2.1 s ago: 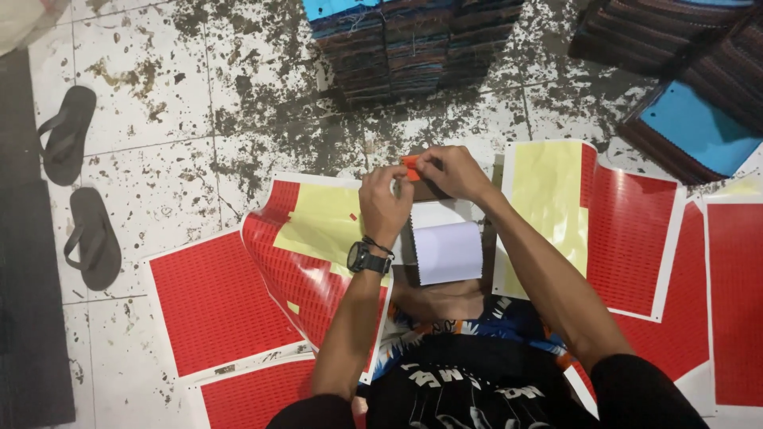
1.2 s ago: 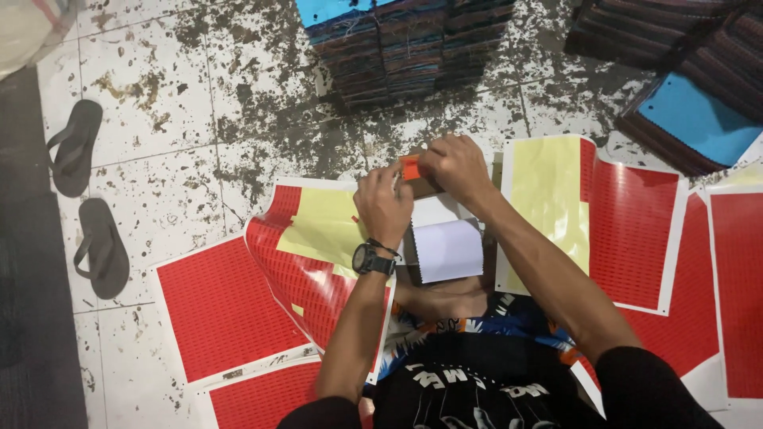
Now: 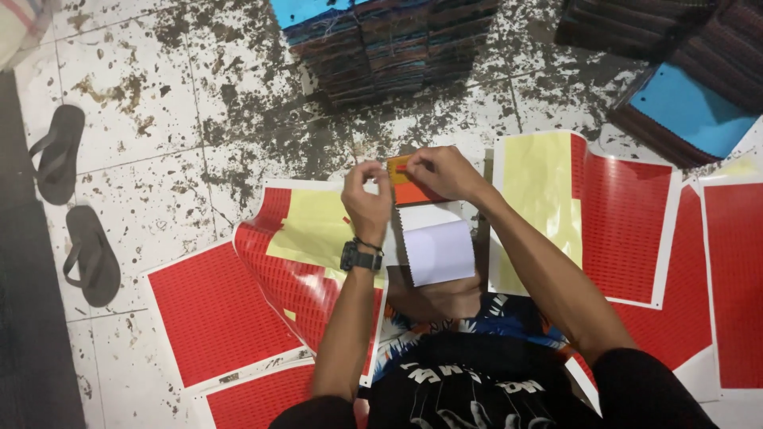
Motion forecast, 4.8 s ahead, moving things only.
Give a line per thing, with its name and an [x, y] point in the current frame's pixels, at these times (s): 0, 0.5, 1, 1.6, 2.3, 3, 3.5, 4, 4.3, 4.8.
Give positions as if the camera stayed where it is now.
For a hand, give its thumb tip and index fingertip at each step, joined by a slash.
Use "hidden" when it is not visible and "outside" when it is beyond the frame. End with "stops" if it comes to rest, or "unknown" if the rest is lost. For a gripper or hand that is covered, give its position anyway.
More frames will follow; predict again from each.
left hand: [381, 169]/[381, 165] [391, 185]/[396, 167] [387, 186]/[391, 170] [388, 152]/[400, 140] [374, 150]/[383, 142] [402, 189]/[399, 182] [395, 182]/[389, 181] [401, 188]/[400, 178] stops
right hand: [411, 172]/[408, 174] [406, 169]/[408, 173] [413, 163]/[417, 161] [414, 197]/[407, 191] [412, 200]/[409, 199] [411, 187]/[410, 186] [413, 177]/[412, 178] [415, 172]/[418, 173] [414, 172]/[417, 172] [419, 170]/[420, 165]

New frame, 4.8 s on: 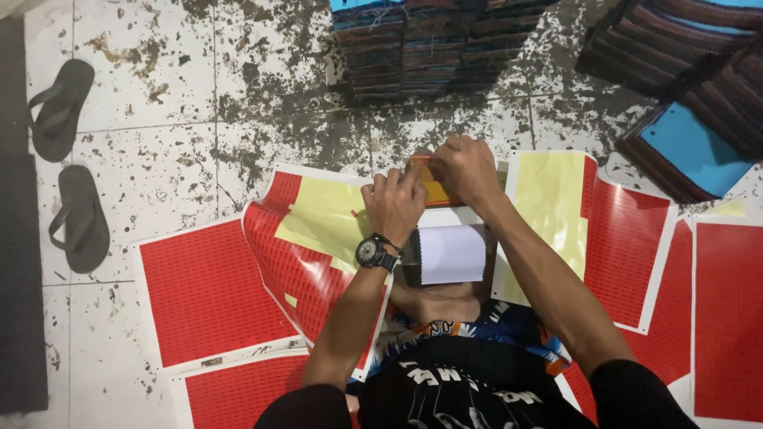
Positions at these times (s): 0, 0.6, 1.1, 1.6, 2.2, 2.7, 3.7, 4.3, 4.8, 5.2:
fabric swatch book: [448, 220] [442, 217] [449, 222] [451, 223] [444, 217] [440, 217] [430, 196] stops
left hand: [415, 182]/[419, 166] [413, 167]/[425, 180] [408, 169]/[415, 184] [404, 169]/[414, 182] [416, 180]/[426, 174] [443, 200]/[443, 178] [562, 253]/[575, 215] [559, 247]/[578, 211] [553, 243]/[570, 208] [553, 242]/[571, 210]
right hand: [435, 167]/[438, 162] [445, 209]/[438, 194] [441, 185]/[429, 167] [446, 171]/[432, 153] [466, 270]/[458, 265] [464, 259]/[461, 243] [551, 232]/[566, 222] [555, 222]/[564, 222] stops

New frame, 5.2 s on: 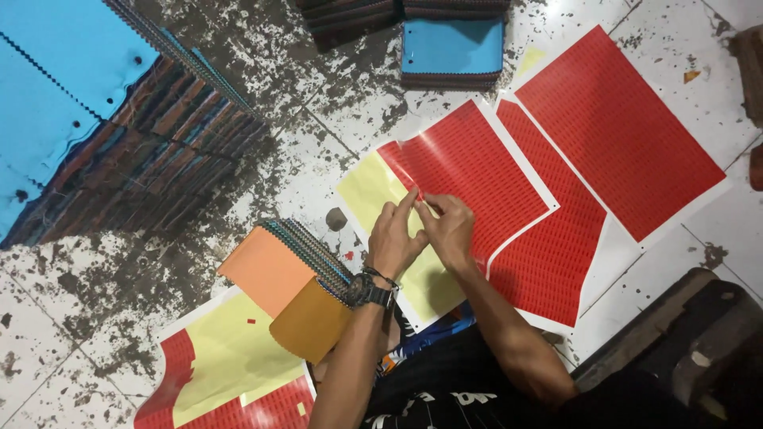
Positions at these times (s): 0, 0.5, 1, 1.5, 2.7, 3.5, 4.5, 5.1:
left hand: [423, 235]/[416, 193] [424, 236]/[417, 193] [428, 207]/[423, 201] [429, 227]/[405, 189] [421, 219]/[379, 183] [423, 209]/[373, 176] [419, 210]/[368, 177] [420, 212]/[384, 171]
right hand: [418, 206]/[425, 198] [419, 208]/[425, 197] [439, 218]/[425, 200] [421, 203]/[426, 197] [425, 196]/[435, 185] [435, 207]/[430, 193] [428, 199]/[429, 185] [418, 191]/[421, 183]

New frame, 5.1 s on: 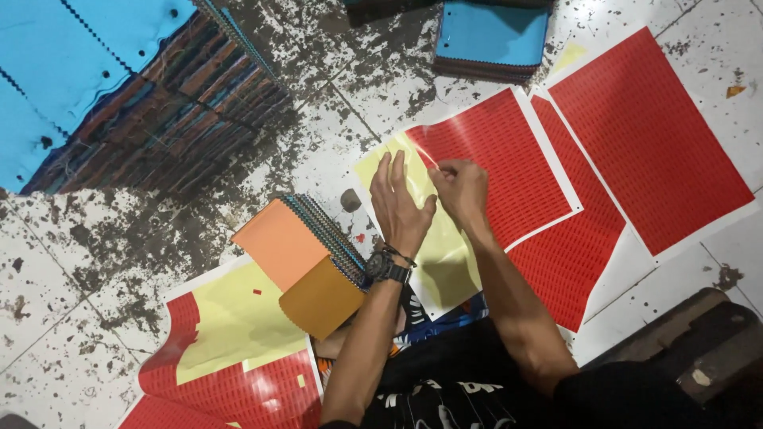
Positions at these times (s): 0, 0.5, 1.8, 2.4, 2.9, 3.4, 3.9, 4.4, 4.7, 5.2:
fabric swatch book: [303, 262] [303, 262] [303, 262] [303, 262] [307, 277] [331, 260] stops
small red sticker: hidden hidden hidden [245, 268] [250, 254] [249, 245] [243, 248] hidden hidden hidden
small red sticker: hidden hidden hidden hidden hidden hidden hidden hidden [251, 263] [253, 242]
left hand: [433, 197]/[401, 151] [383, 160]/[363, 147] [347, 174]/[348, 152] [209, 282]/[247, 262] [234, 291]/[213, 273] [262, 267]/[252, 258] [260, 271]/[247, 251] [245, 278]/[209, 260] [252, 279]/[223, 255] [252, 272]/[245, 260]
right hand: [432, 175]/[436, 168] [407, 205]/[409, 199] [392, 226]/[407, 192] [271, 262]/[265, 259] [264, 255]/[264, 252] [260, 249]/[262, 245] [265, 232]/[251, 222] [286, 261]/[279, 257] [263, 260]/[261, 255] [263, 241]/[267, 241]

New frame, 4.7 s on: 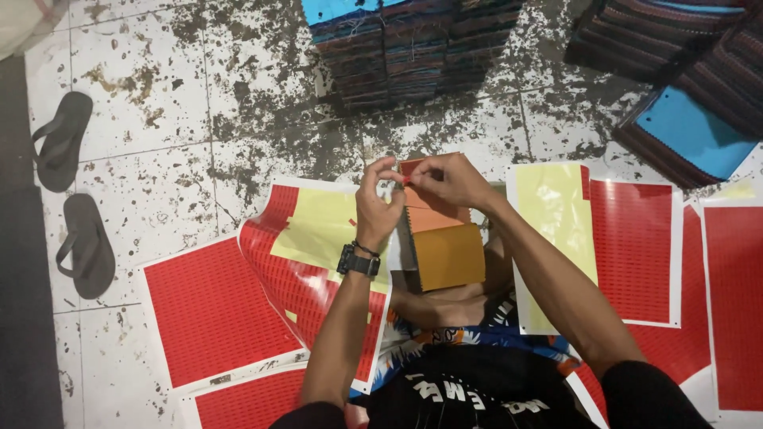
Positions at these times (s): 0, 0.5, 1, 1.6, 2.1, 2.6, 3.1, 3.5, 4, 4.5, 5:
small red sticker: hidden hidden hidden hidden hidden [403, 181] [409, 165] [407, 164] hidden hidden hidden
small red sticker: hidden hidden hidden hidden hidden hidden hidden hidden [385, 173] [404, 181] [407, 165]
left hand: [396, 193]/[394, 159] [401, 188]/[403, 174] [408, 189]/[410, 170] [386, 186]/[381, 156] [381, 183]/[381, 164] [389, 187]/[388, 163] [401, 183]/[405, 172] [402, 189]/[407, 170] [378, 183]/[366, 156] [395, 179]/[385, 154] [403, 184]/[407, 173]
right hand: [415, 185]/[414, 179] [422, 170]/[420, 173] [419, 173]/[426, 157] [424, 158]/[421, 159] [422, 165]/[429, 169] [415, 184]/[412, 180] [420, 172]/[420, 173] [425, 164]/[426, 146] [424, 183]/[427, 182] [416, 184]/[416, 185] [412, 175]/[415, 176]

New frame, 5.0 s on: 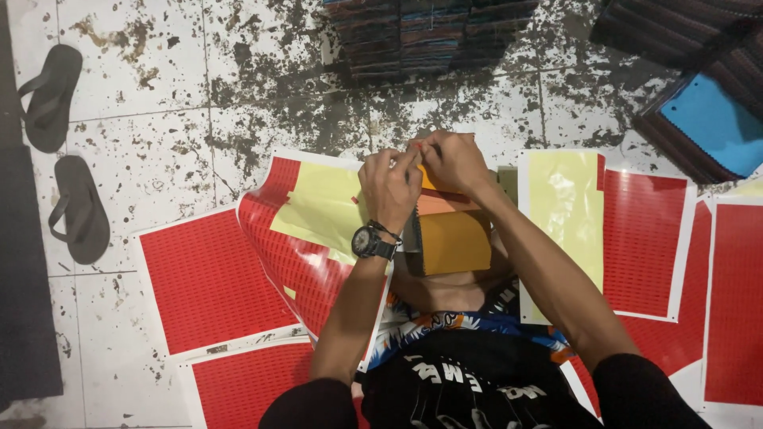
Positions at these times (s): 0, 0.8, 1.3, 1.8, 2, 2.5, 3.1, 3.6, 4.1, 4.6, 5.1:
small red sticker: hidden hidden [413, 177] [418, 146] [420, 145] [422, 143] hidden hidden hidden hidden hidden
small red sticker: hidden hidden hidden hidden hidden hidden hidden [387, 198] [409, 189] [420, 149] hidden
left hand: [413, 164]/[418, 153] [399, 159]/[402, 149] [417, 137]/[426, 121] [409, 164]/[410, 155] [417, 167]/[417, 158] [415, 165]/[419, 149] [392, 161]/[396, 153] [388, 138]/[396, 131] [398, 130]/[411, 121] [416, 172]/[416, 163] [417, 174]/[418, 156]
right hand: [423, 155]/[425, 156] [437, 149]/[437, 147] [424, 184]/[420, 180] [429, 153]/[429, 154] [432, 150]/[432, 154] [439, 143]/[443, 131] [433, 148]/[437, 143] [432, 193]/[432, 186] [420, 194]/[416, 190] [431, 155]/[428, 156] [433, 156]/[432, 138]

